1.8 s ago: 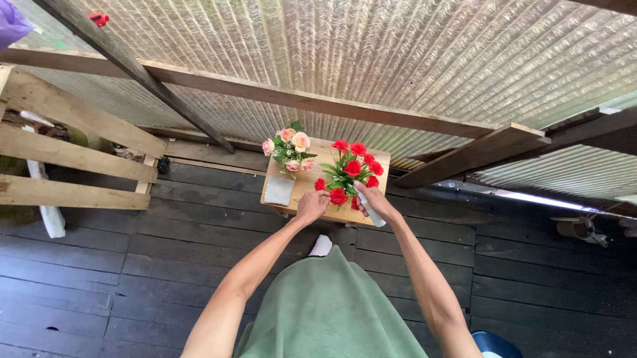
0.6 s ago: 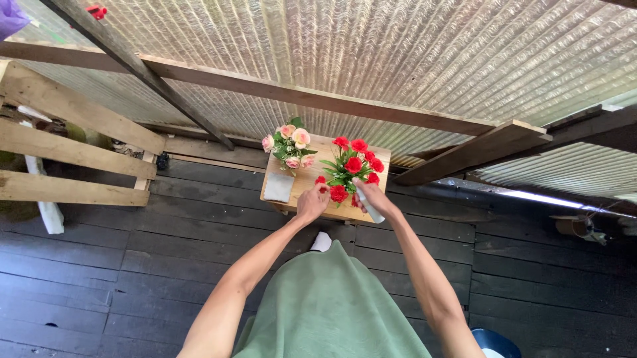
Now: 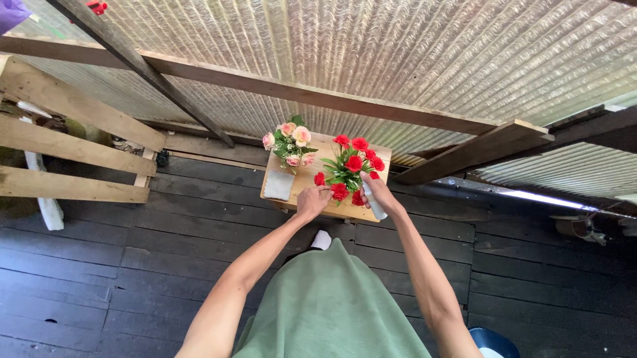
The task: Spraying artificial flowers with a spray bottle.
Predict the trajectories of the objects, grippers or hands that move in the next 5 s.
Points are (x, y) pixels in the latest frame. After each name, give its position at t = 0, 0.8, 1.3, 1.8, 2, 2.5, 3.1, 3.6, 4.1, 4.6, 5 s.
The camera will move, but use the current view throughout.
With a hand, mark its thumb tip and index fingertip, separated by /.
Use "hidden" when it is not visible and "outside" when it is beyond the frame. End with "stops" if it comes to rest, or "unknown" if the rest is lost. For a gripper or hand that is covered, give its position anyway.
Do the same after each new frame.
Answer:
left hand: (332, 193)/(331, 190) (332, 193)/(330, 193) (329, 195)/(331, 192) (333, 196)/(332, 194) (332, 194)/(332, 193) (330, 194)/(330, 193) (330, 193)/(330, 192) (331, 191)/(330, 192) (329, 190)/(329, 191) (316, 189)/(314, 189) (305, 184)/(303, 186)
right hand: (359, 174)/(359, 196) (354, 174)/(355, 196) (355, 173)/(357, 195) (353, 174)/(356, 197) (354, 174)/(356, 196) (353, 174)/(356, 196) (352, 174)/(355, 197) (353, 175)/(356, 197) (363, 167)/(362, 186) (361, 168)/(367, 189) (342, 185)/(352, 204)

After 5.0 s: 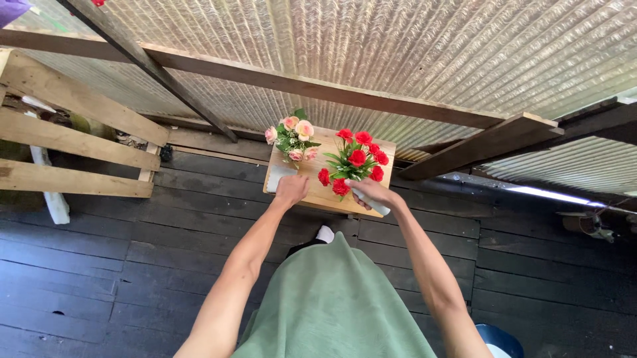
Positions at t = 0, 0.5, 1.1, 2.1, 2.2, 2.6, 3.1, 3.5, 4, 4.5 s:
small white spray bottle: (373, 203) (377, 193) (373, 188) (371, 186) (372, 195) (377, 189) (382, 180) (385, 181) (388, 191) (397, 184)
left hand: (307, 181)/(305, 183) (307, 167)/(318, 179) (321, 169)/(323, 173) (325, 178)/(321, 170) (326, 178)/(321, 170) (328, 182)/(321, 170) (327, 184)/(319, 174) (316, 182)/(309, 176) (318, 202)/(313, 177) (335, 194)/(331, 188)
right hand: (344, 182)/(354, 201) (350, 166)/(359, 188) (351, 159)/(357, 183) (343, 161)/(353, 182) (337, 177)/(352, 193) (344, 165)/(355, 184) (359, 150)/(363, 173) (367, 150)/(367, 172) (367, 163)/(368, 181) (393, 153)/(382, 169)

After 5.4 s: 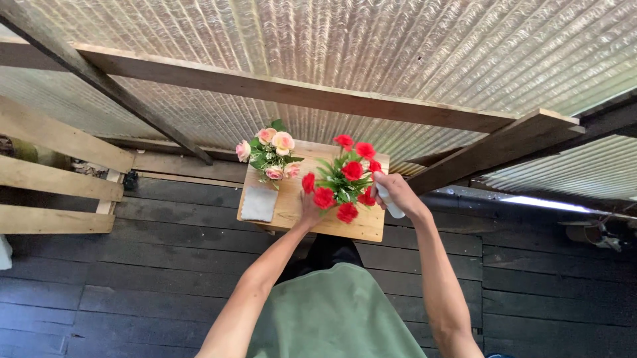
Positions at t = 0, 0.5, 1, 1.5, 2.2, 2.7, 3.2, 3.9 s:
small white spray bottle: (389, 201) (395, 210) (398, 215) (394, 208) (394, 206) (393, 202) (396, 214) (394, 214)
potted red artificial flowers: (343, 178) (355, 180) (362, 165) stops
left hand: (339, 203)/(326, 190) (327, 215)/(318, 191) (298, 214)/(298, 211) (308, 181)/(322, 194) (321, 175)/(325, 183) (316, 178)/(321, 186) (334, 196)/(332, 191) (341, 205)/(333, 191)
right hand: (372, 174)/(370, 197) (364, 187)/(375, 209) (361, 185)/(369, 209) (367, 171)/(366, 197) (359, 172)/(362, 199) (359, 168)/(364, 196) (354, 188)/(369, 212) (357, 182)/(369, 207)

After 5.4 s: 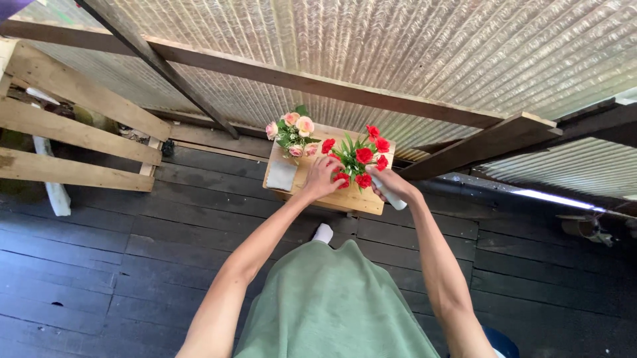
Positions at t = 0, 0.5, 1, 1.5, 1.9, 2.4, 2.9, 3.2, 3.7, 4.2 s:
small white spray bottle: (389, 194) (392, 189) (396, 188) (395, 192) (398, 189) (405, 193) (400, 198) (395, 200) stops
left hand: (344, 180)/(344, 169) (345, 185)/(346, 174) (350, 189)/(349, 176) (349, 190)/(351, 180) (349, 183)/(350, 179) (358, 160)/(359, 157) (362, 173)/(359, 175) (364, 177)/(362, 180) (359, 176)/(357, 179) (359, 175)/(358, 179)
right hand: (365, 169)/(372, 188) (373, 159)/(376, 180) (380, 156)/(381, 177) (379, 158)/(379, 180) (387, 156)/(384, 177) (397, 158)/(393, 180) (389, 164)/(386, 185) (383, 168)/(383, 188) (381, 169)/(382, 188) (386, 166)/(384, 185)

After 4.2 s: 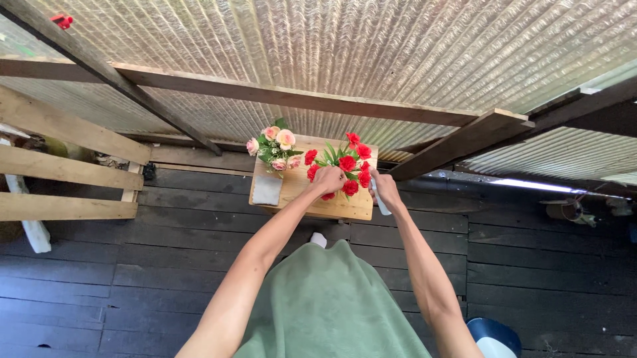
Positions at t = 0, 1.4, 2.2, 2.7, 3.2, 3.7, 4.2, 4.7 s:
small white spray bottle: (380, 200) (384, 196) (395, 189) (384, 193) (370, 195) (376, 196) (381, 201) (375, 196)
left hand: (345, 180)/(344, 184) (347, 181)/(346, 183) (336, 160)/(335, 162) (309, 155)/(312, 157) (302, 181)/(300, 183) (322, 187)/(317, 185) (308, 188)/(309, 185) (305, 186)/(307, 184)
right hand: (369, 169)/(368, 188) (361, 170)/(367, 189) (383, 155)/(382, 178) (363, 163)/(367, 184) (347, 168)/(352, 187) (375, 165)/(367, 183) (378, 170)/(372, 188) (372, 165)/(365, 184)

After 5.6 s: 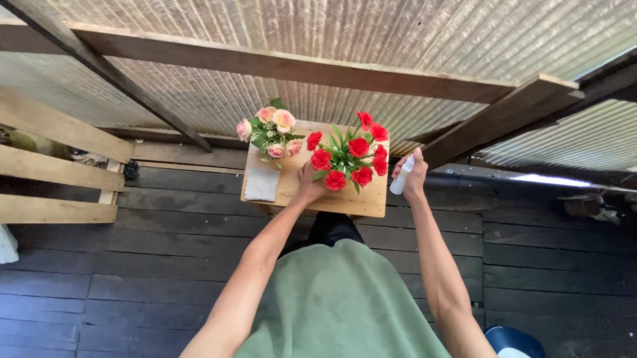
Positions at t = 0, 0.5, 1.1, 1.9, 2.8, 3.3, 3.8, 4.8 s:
small white spray bottle: (401, 177) (399, 185) (393, 187) (399, 195) (377, 199) (375, 202) (379, 198) (383, 198)
potted red artificial flowers: (348, 153) (359, 153) (358, 159) (356, 156) (328, 143) stops
left hand: (339, 185)/(324, 161) (342, 180)/(334, 163) (336, 182)/(331, 169) (332, 183)/(332, 174) (304, 178)/(306, 180) (323, 177)/(318, 185) (328, 178)/(326, 180) (325, 187)/(325, 188)
right hand: (417, 147)/(399, 164) (415, 155)/(397, 171) (403, 160)/(391, 177) (405, 167)/(392, 184) (367, 165)/(363, 187) (360, 168)/(360, 190) (360, 163)/(361, 190) (344, 175)/(360, 198)

